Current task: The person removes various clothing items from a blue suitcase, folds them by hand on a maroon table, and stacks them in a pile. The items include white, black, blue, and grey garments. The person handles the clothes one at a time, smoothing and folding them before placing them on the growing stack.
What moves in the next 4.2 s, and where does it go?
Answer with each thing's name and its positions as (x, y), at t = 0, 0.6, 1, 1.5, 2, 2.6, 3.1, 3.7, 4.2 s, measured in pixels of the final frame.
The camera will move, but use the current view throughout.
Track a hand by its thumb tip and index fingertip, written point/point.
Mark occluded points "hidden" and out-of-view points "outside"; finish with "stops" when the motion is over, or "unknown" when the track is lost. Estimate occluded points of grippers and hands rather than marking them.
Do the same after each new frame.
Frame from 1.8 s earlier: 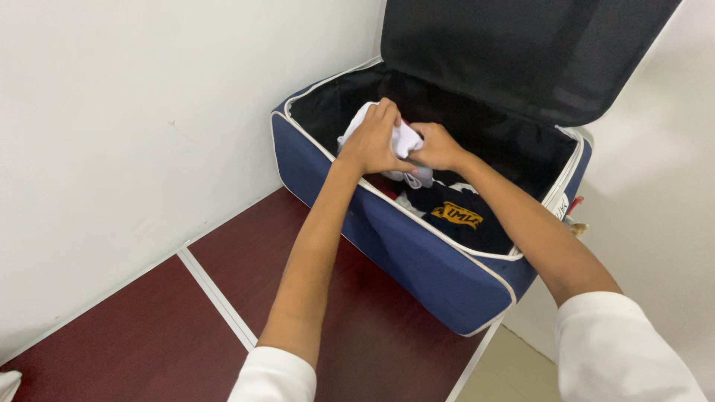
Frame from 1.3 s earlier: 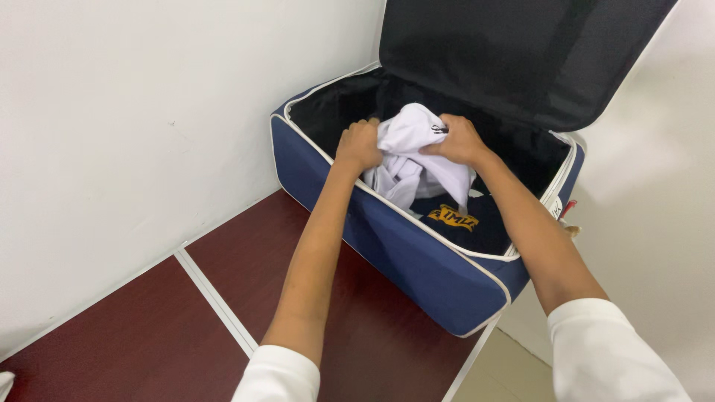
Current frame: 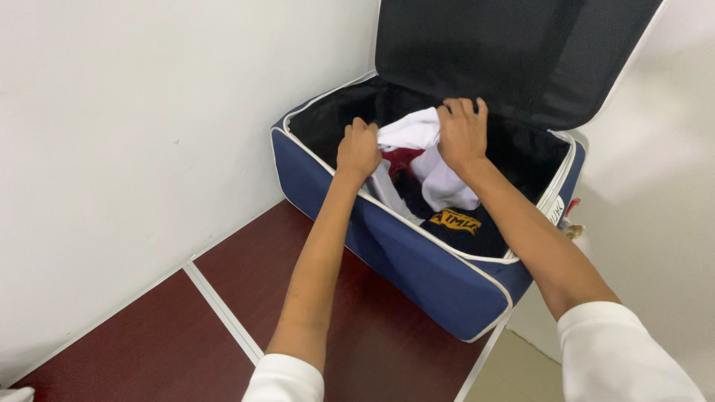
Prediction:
white shirt: (411, 131) (420, 130) (418, 126) (367, 159) (353, 161) (322, 214) (269, 241) (174, 330) (159, 382)
left hand: (373, 150)/(374, 131) (386, 165)/(374, 151) (368, 137)/(368, 122) (306, 133)/(307, 128) (273, 190)/(273, 177) (229, 245)/(224, 240) (168, 286)/(177, 278) outside/(29, 380) outside
right hand: (439, 132)/(439, 114) (450, 134)/(458, 131) (452, 127)/(456, 121) (424, 208)/(409, 179) (421, 165)/(420, 148) (397, 223)/(377, 195) (333, 232)/(323, 224) (285, 312)/(252, 289) (269, 295)/(234, 285)

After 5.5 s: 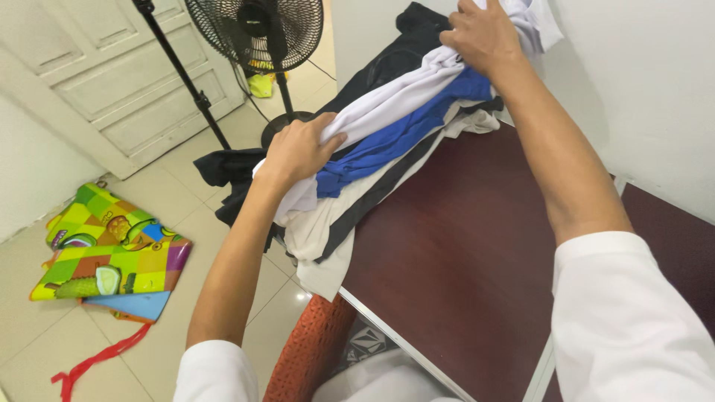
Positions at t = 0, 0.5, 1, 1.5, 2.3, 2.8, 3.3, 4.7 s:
white shirt: (393, 100) (380, 101) (384, 85) (378, 77) (365, 81) (366, 88) stops
left hand: (344, 137)/(333, 115) (356, 174)/(333, 128) (389, 119)/(349, 69) (384, 135)/(338, 88) (383, 138)/(338, 90) (387, 136)/(342, 92) (415, 143)/(415, 104) (596, 209)/(591, 195)
right hand: (456, 38)/(460, 45) (447, 74)/(427, 64) (437, 65)/(451, 32) (439, 68)/(446, 43) (388, 77)/(393, 40) (433, 103)/(440, 76) (532, 171)/(530, 151) outside

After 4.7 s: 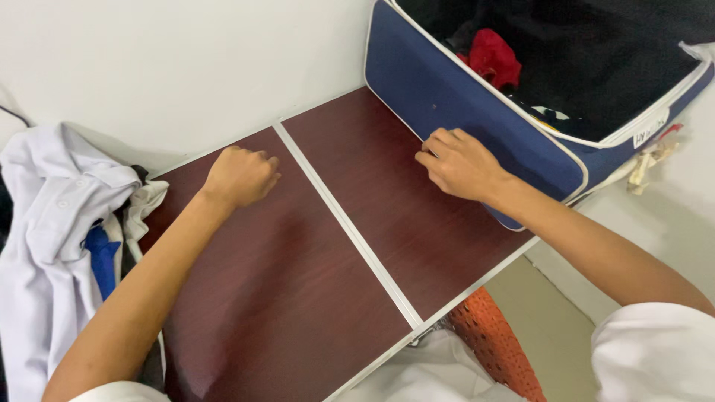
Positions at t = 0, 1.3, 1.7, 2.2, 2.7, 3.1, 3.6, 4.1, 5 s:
navy shirt with yellow print: (553, 117) (553, 117) (550, 132) (547, 94) (538, 82) (544, 52) (557, 39) (525, 38) (538, 67)
left hand: (276, 176)/(264, 172) (514, 72)/(505, 63) (498, 108)/(483, 100) (504, 104)/(501, 45) (504, 70)/(502, 59) (537, 61)/(501, 30) (527, 90)/(507, 43) (515, 47)/(477, 37) (500, 81)/(500, 75)
right hand: (430, 169)/(419, 157) (521, 88)/(525, 78) (519, 141)/(532, 130) (520, 45)/(520, 49) (526, 78)/(514, 33) (541, 21)/(538, 13) (568, 6)/(556, 22) (505, 100)/(515, 17) (538, 108)/(519, 63)

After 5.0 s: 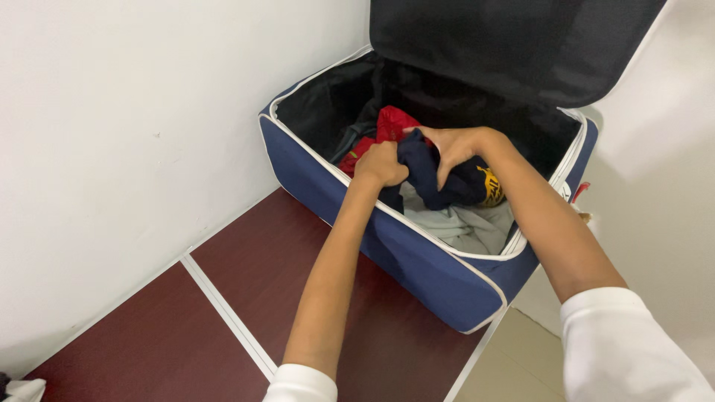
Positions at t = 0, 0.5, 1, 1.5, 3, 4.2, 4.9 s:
navy shirt with yellow print: (425, 170) (418, 116) (435, 104) (386, 139) (393, 138) (399, 106) (405, 122)
left hand: (399, 170)/(398, 159) (419, 169)/(406, 141) (398, 133)/(399, 116) (325, 96)/(325, 97) (380, 150)/(377, 137) (382, 122)/(380, 128) (387, 143)/(372, 131)
right hand: (444, 191)/(414, 142) (433, 115)/(425, 94) (443, 101)/(443, 95) (416, 190)/(399, 165) (397, 161)/(399, 128) (412, 114)/(412, 95) (436, 122)/(433, 104)

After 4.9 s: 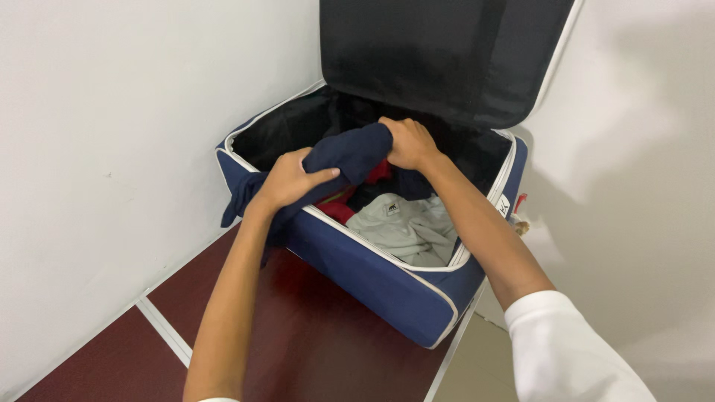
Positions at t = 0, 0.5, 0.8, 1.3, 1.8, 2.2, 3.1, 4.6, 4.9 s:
navy shirt with yellow print: (352, 153) (337, 166) (329, 166) (299, 193) (294, 223) (280, 219) (175, 268) outside outside
left hand: (336, 173)/(323, 163) (295, 227)/(262, 190) (252, 245)/(240, 220) (154, 290)/(152, 287) (253, 337)/(230, 258) (264, 320)/(265, 298) outside unknown
right hand: (385, 150)/(379, 134) (383, 149)/(380, 136) (385, 145)/(383, 130) (390, 173)/(368, 151) (329, 212)/(309, 190) (296, 209)/(283, 197) (270, 227)/(252, 224) outside unknown

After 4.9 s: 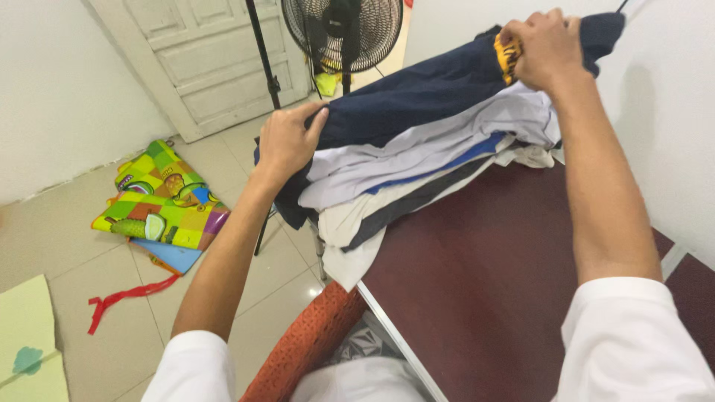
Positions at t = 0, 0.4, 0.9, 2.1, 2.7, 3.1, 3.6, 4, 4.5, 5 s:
navy shirt with yellow print: (419, 95) (405, 109) (413, 109) (431, 126) (431, 126) (431, 126) (431, 126) hidden hidden hidden
left hand: (326, 112)/(325, 104) (330, 137)/(324, 131) (384, 132)/(376, 98) (406, 143)/(415, 103) (511, 182)/(510, 176) (589, 222)/(604, 223) (693, 296)/(698, 289) outside outside outside
right hand: (524, 54)/(513, 45) (472, 73)/(465, 68) (436, 69)/(447, 49) (466, 136)/(473, 108) (642, 283)/(655, 283) outside outside outside unknown

